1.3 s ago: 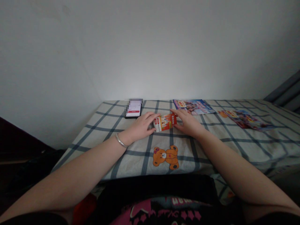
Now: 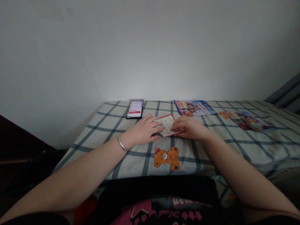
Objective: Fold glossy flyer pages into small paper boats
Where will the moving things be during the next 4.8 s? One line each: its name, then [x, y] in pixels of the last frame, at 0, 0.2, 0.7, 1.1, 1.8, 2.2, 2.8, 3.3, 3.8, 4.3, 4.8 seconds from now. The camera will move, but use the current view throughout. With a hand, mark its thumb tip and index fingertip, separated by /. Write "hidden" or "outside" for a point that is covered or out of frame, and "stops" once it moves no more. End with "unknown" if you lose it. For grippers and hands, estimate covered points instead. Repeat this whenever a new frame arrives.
folded glossy flyer: [168, 125] [167, 124] [167, 124] [166, 123] [164, 122] [165, 123] [164, 122] [164, 122] stops
right hand: [175, 134]/[171, 131] [174, 131]/[169, 130] [177, 130]/[170, 127] [175, 134]/[171, 134] [171, 124]/[171, 126] [170, 123]/[171, 124] [170, 123]/[171, 124] [170, 123]/[171, 123] [171, 126]/[171, 125] [171, 125]/[167, 125] [172, 128]/[167, 130]

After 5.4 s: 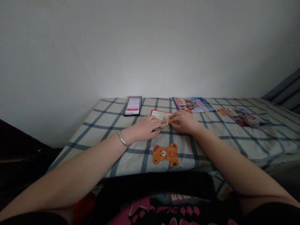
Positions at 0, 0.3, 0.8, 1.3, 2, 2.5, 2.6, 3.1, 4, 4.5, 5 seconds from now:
folded glossy flyer: [163, 117] [164, 118] [164, 118] [164, 118] [161, 118] [160, 114] [161, 113] [162, 116] [164, 119] [166, 123] [167, 124]
left hand: [159, 131]/[163, 129] [156, 130]/[162, 130] [153, 129]/[162, 130] [158, 131]/[162, 128] [158, 129]/[159, 125] [152, 118]/[155, 115] [152, 118]/[156, 111] [153, 119]/[156, 108] [147, 110]/[149, 108] [152, 118]/[155, 115] [158, 132]/[163, 131]
right hand: [172, 123]/[168, 124] [176, 121]/[173, 121] [178, 120]/[175, 120] [177, 119]/[177, 120] [171, 123]/[169, 123] [172, 119]/[169, 111] [172, 120]/[169, 110] [174, 117]/[172, 115] [179, 112]/[176, 111] [176, 116]/[175, 113] [176, 118]/[172, 118]

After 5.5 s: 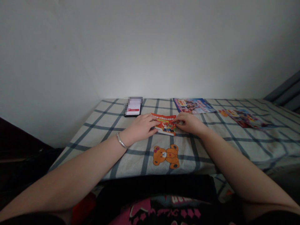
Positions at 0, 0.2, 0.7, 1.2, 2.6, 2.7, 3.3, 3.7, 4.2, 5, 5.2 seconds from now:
left hand: [158, 130]/[160, 124] [157, 129]/[159, 123] [158, 130]/[160, 122] [159, 133]/[162, 123] [162, 132]/[163, 122] [161, 132]/[163, 122] [160, 130]/[162, 123] [158, 130]/[163, 126] [155, 132]/[164, 132] stops
right hand: [176, 124]/[171, 123] [174, 127]/[171, 126] [171, 131]/[168, 132] [168, 125]/[168, 127] [168, 127]/[164, 123] [168, 126]/[164, 123] [169, 127]/[165, 126] [169, 125]/[166, 124] [169, 125]/[165, 125] [169, 129]/[165, 130] [169, 131]/[165, 132]

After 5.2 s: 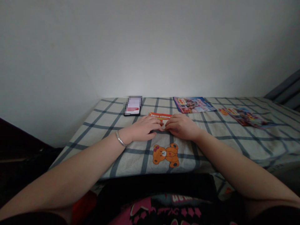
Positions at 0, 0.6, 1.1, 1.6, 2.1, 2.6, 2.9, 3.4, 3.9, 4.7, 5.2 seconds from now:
left hand: [154, 133]/[162, 132] [155, 133]/[162, 132] [155, 133]/[162, 132] [158, 134]/[161, 132] [156, 129]/[160, 126] [155, 126]/[157, 122] [157, 127]/[159, 125] [158, 130]/[161, 123] [160, 134]/[160, 123] [155, 127]/[161, 124] [155, 127]/[161, 124]
right hand: [169, 129]/[164, 131] [172, 126]/[169, 127] [180, 121]/[178, 121] [178, 120]/[173, 115] [180, 120]/[172, 119] [170, 126]/[168, 126] [169, 129]/[167, 125] [173, 126]/[167, 122] [173, 128]/[168, 120] [171, 131]/[167, 126] [171, 128]/[169, 130]

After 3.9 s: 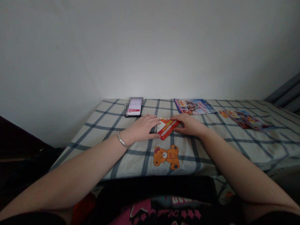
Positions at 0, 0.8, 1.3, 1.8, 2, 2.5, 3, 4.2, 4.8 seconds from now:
left hand: [160, 135]/[161, 124] [156, 128]/[161, 125] [155, 128]/[162, 125] [155, 128]/[161, 124] [155, 128]/[161, 125] [160, 134]/[160, 128] [156, 132]/[155, 130] [158, 125]/[155, 125] [157, 125]/[162, 120]
right hand: [174, 129]/[169, 121] [172, 132]/[168, 128] [172, 130]/[170, 131] [171, 131]/[164, 131] [171, 130]/[164, 129] [171, 130]/[167, 130] [169, 131]/[165, 132] [168, 125]/[168, 124] [169, 124]/[168, 123]

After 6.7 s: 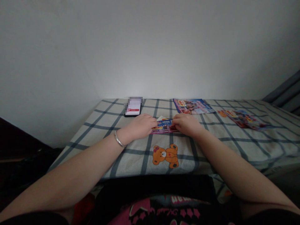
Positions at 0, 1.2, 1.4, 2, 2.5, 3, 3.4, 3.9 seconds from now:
left hand: [152, 128]/[156, 128] [145, 126]/[150, 129] [145, 126]/[150, 129] [145, 126]/[148, 130] [149, 125]/[149, 127] [157, 129]/[160, 119] [158, 131]/[160, 118] [157, 126]/[164, 119]
right hand: [176, 125]/[173, 127] [184, 124]/[180, 126] [184, 122]/[180, 123] [182, 125]/[177, 126] [179, 120]/[177, 119] [172, 127]/[169, 119] [172, 128]/[167, 121] [174, 123]/[170, 120]

